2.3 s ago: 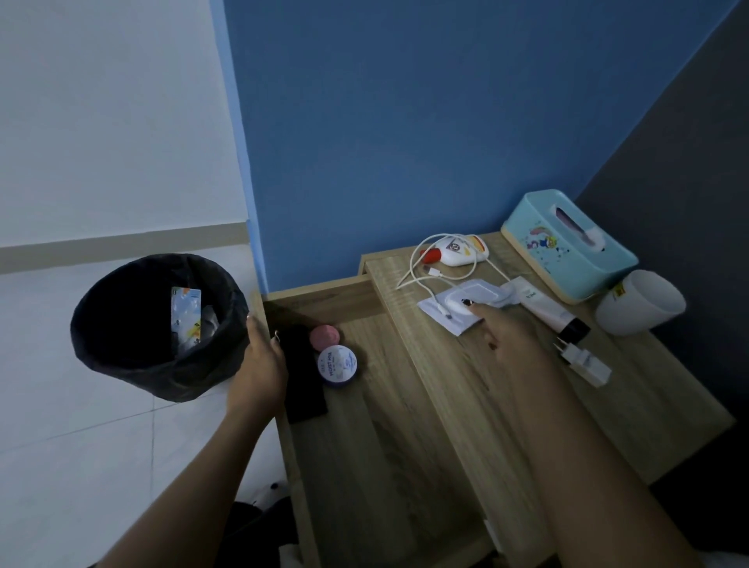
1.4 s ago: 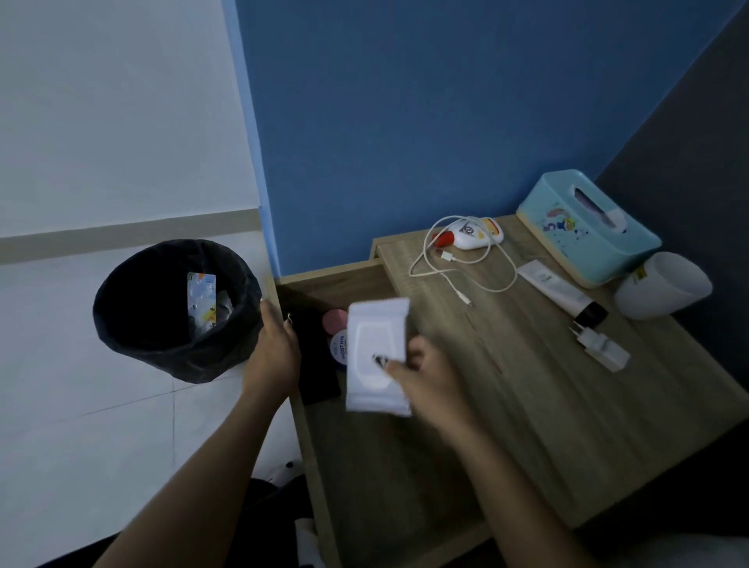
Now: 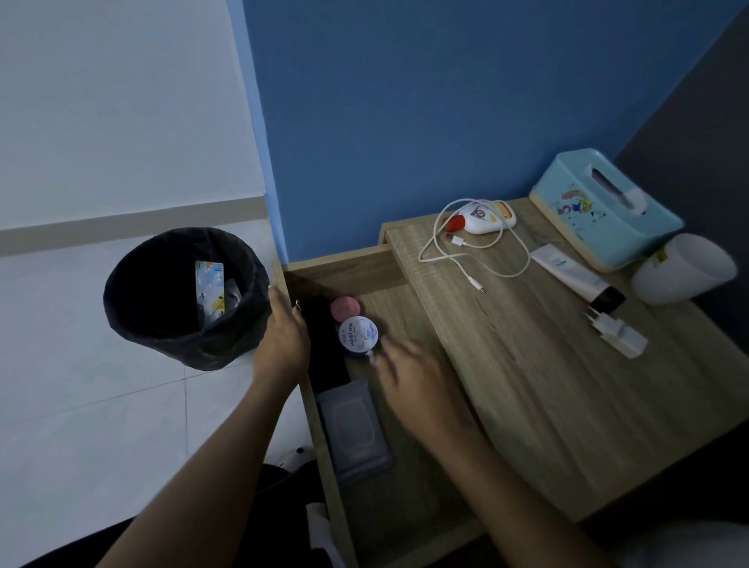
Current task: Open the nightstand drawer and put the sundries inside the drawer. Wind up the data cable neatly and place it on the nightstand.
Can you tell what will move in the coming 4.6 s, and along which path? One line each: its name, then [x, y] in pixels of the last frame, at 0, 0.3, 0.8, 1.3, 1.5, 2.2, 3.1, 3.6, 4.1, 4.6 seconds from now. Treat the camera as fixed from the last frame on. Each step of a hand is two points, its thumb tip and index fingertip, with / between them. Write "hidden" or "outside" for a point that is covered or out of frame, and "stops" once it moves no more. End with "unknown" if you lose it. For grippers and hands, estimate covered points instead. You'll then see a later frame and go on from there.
wooden nightstand drawer: [380, 410] [389, 409] [398, 409] [431, 395] [449, 388] [496, 396] [493, 381] [451, 321] stops
white data cable: [473, 241] [473, 241] [473, 241] [473, 241] [473, 241] [473, 241] [473, 241] [473, 241] [483, 239] [668, 213]
left hand: [296, 306]/[272, 284] [296, 307]/[274, 284] [305, 304]/[283, 284] [345, 293]/[319, 273] [373, 288]/[341, 269] [425, 258]/[398, 254] [422, 266]/[397, 255] [450, 231]/[445, 215] [446, 194]/[441, 173] [744, 22]/outside
right hand: [379, 352]/[383, 344] [462, 331]/[464, 299] [464, 332]/[465, 303] [467, 331]/[467, 304] [468, 331]/[469, 304] [466, 328]/[469, 300] [468, 328]/[468, 301] [499, 239]/[492, 231] [514, 225]/[513, 232] outside

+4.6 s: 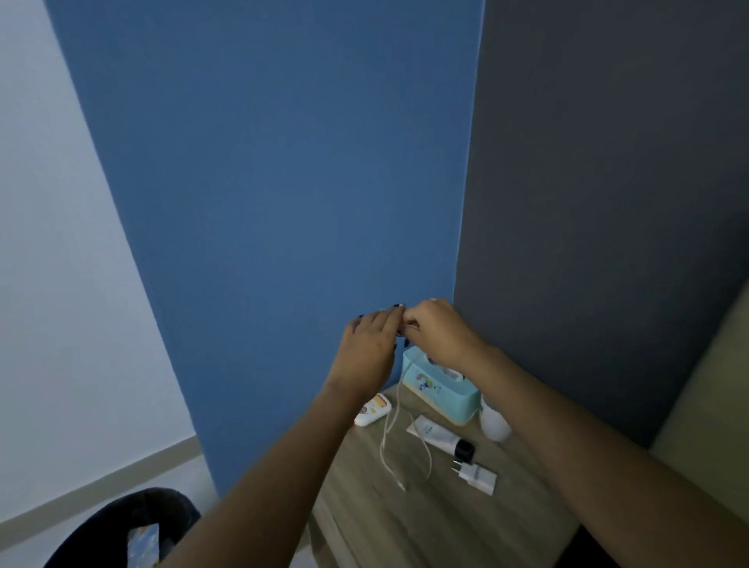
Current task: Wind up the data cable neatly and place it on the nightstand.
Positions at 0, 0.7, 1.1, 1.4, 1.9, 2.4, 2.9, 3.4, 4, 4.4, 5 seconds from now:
white data cable: [396, 422] [407, 465] [351, 360] [429, 345] [375, 369] [285, 357] [392, 229] [373, 304] [364, 331] [374, 316] [304, 308]
left hand: [387, 338]/[398, 298] [372, 297]/[376, 298] [339, 271]/[351, 269] [344, 327]/[363, 342] [359, 246]/[371, 244] [279, 206]/[302, 198] [368, 227]/[393, 225] [387, 257]/[414, 251] [318, 311]/[327, 324] [386, 278]/[398, 303] [301, 276]/[294, 295]
right hand: [406, 328]/[412, 341] [400, 357]/[389, 376] [364, 375]/[352, 388] [409, 319]/[403, 327] [373, 324]/[365, 338] [385, 389]/[382, 422] [364, 318]/[404, 287] [377, 305]/[369, 310] [391, 334]/[382, 342] [388, 288]/[378, 294] [343, 328]/[337, 340]

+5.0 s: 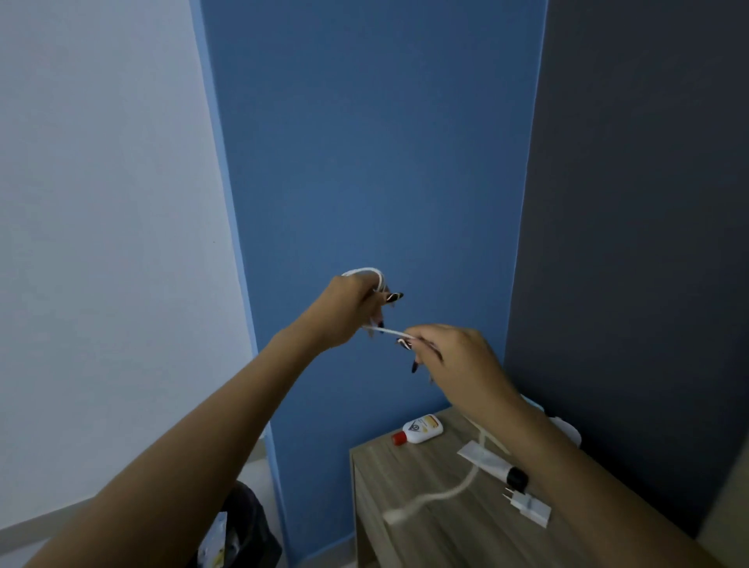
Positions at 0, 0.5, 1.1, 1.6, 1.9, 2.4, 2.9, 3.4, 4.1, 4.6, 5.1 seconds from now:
white data cable: [380, 316] [404, 332] [372, 328] [388, 319] [381, 327] [395, 308] [403, 323] [408, 332] [399, 323] stops
left hand: [378, 291]/[372, 305] [415, 330]/[423, 343] [367, 322]/[359, 336] [387, 295]/[373, 314] [382, 287]/[361, 312] [389, 272]/[376, 300] [390, 291]/[389, 321] [391, 303]/[393, 323] [380, 282]/[381, 314] [377, 284]/[384, 316] [372, 288]/[379, 317]
right hand: [411, 334]/[405, 344] [437, 307]/[426, 299] [396, 362]/[389, 368] [431, 310]/[403, 309] [427, 313]/[405, 313] [422, 325]/[389, 320] [410, 325]/[400, 321] [405, 334]/[405, 314] [450, 331]/[434, 339] [417, 335]/[413, 329] [416, 314]/[399, 320]

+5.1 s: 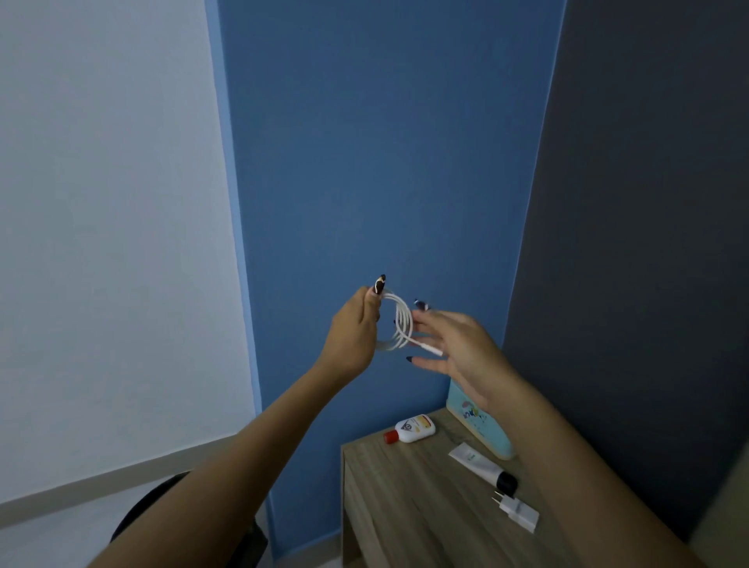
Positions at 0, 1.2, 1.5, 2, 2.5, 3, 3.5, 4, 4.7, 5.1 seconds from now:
white data cable: [396, 322] [406, 321] [423, 321] [423, 311] [415, 312] [423, 324] [427, 330] [408, 328] [416, 329] [396, 326]
left hand: [376, 285]/[381, 314] [387, 284]/[387, 312] [405, 288]/[402, 319] [402, 276]/[409, 309] [395, 272]/[401, 307] [400, 317]/[408, 317] [408, 339]/[416, 320] [397, 315]/[390, 307] [403, 328]/[402, 317] [380, 309]/[387, 303]
right hand: [418, 313]/[401, 318] [412, 336]/[396, 324] [401, 341]/[420, 329] [430, 319]/[419, 311] [434, 314]/[424, 313] [441, 314]/[443, 343] [447, 319]/[458, 357] [426, 332]/[416, 344] [426, 339]/[435, 309] [397, 358]/[403, 309]

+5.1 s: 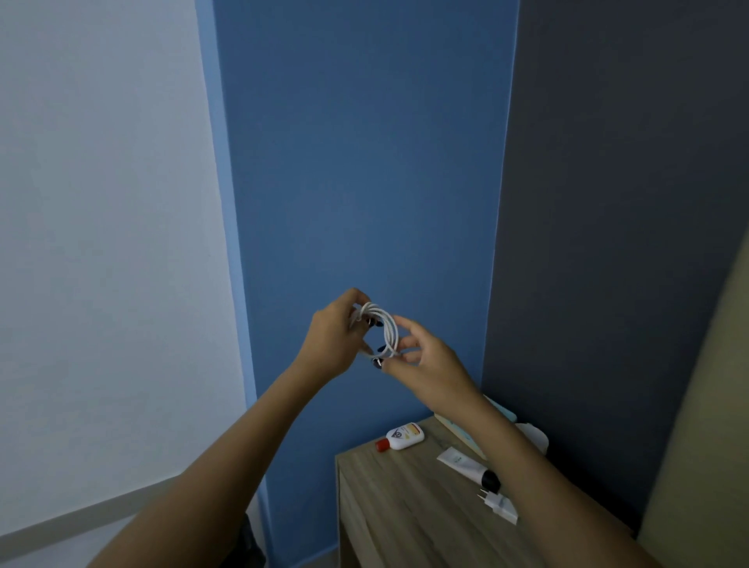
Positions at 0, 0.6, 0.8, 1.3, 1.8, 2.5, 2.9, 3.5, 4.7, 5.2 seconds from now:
white data cable: [377, 330] [400, 333] [405, 334] [411, 330] [415, 334] [419, 329] [417, 332] [433, 337] [581, 495] [587, 529]
white charger plug: [501, 506] [501, 506] [501, 506] [501, 506] [501, 506] [501, 506] [501, 506] [501, 506] [521, 486] [545, 491]
left hand: [363, 317]/[368, 312] [383, 339]/[394, 332] [388, 341]/[396, 340] [393, 335]/[403, 333] [401, 338]/[410, 337] [404, 327]/[411, 320] [403, 330]/[402, 329] [396, 307]/[412, 312] [531, 497]/[524, 479] [553, 519]/[538, 502]
right hand: [377, 356]/[381, 315] [419, 339]/[418, 326] [423, 348]/[422, 329] [428, 346]/[424, 318] [420, 347]/[418, 325] [410, 347]/[419, 310] [405, 349]/[414, 315] [424, 355]/[435, 325] [560, 490]/[579, 486] [563, 527]/[600, 530]

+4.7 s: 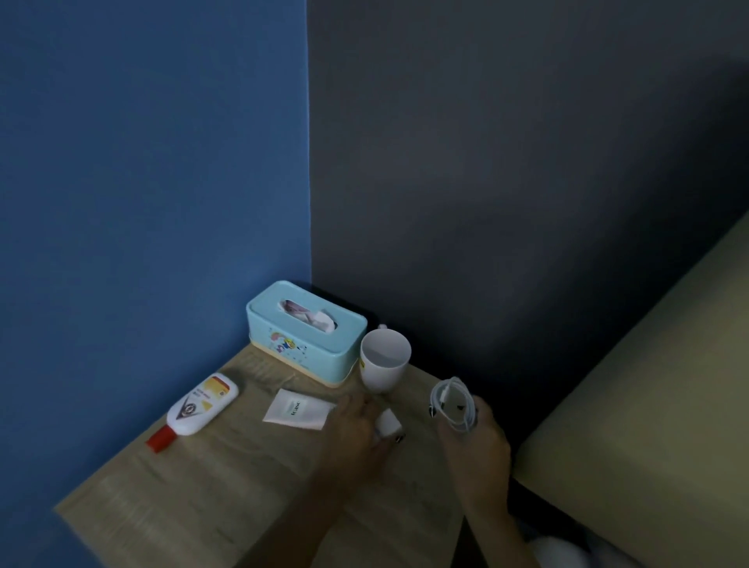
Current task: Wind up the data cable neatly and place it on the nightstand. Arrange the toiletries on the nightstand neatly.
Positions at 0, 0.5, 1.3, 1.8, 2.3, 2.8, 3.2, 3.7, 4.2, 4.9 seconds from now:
white data cable: [453, 404] [448, 419] [451, 420] [450, 420] [443, 418] [451, 426] stops
white charger plug: [387, 424] [409, 405] [410, 400] [413, 404] stops
white lotion bottle with red cap: [198, 408] [198, 408] [198, 408] [198, 408] [198, 408] [198, 408] [199, 405] [202, 405] [217, 414] [217, 433]
pale tube with black cap: [301, 411] [301, 411] [301, 411] [301, 411] [301, 411] [301, 411] [300, 411] [304, 395] [326, 403] [329, 404]
left hand: [401, 433]/[387, 405] [420, 433]/[402, 418] [417, 412]/[399, 389] [421, 418]/[401, 394] [411, 452]/[382, 412] [209, 472]/[185, 453] [199, 414]/[157, 392] [211, 426]/[186, 391] [202, 396]/[246, 383] [221, 434]/[238, 392]
right hand: [436, 416]/[454, 400] [429, 433]/[463, 419] [430, 429]/[467, 412] [428, 427]/[463, 412] [422, 430]/[450, 406] [365, 475]/[391, 435] [291, 430]/[315, 380] [298, 422]/[315, 385] [298, 424]/[324, 394] [312, 440]/[323, 409]

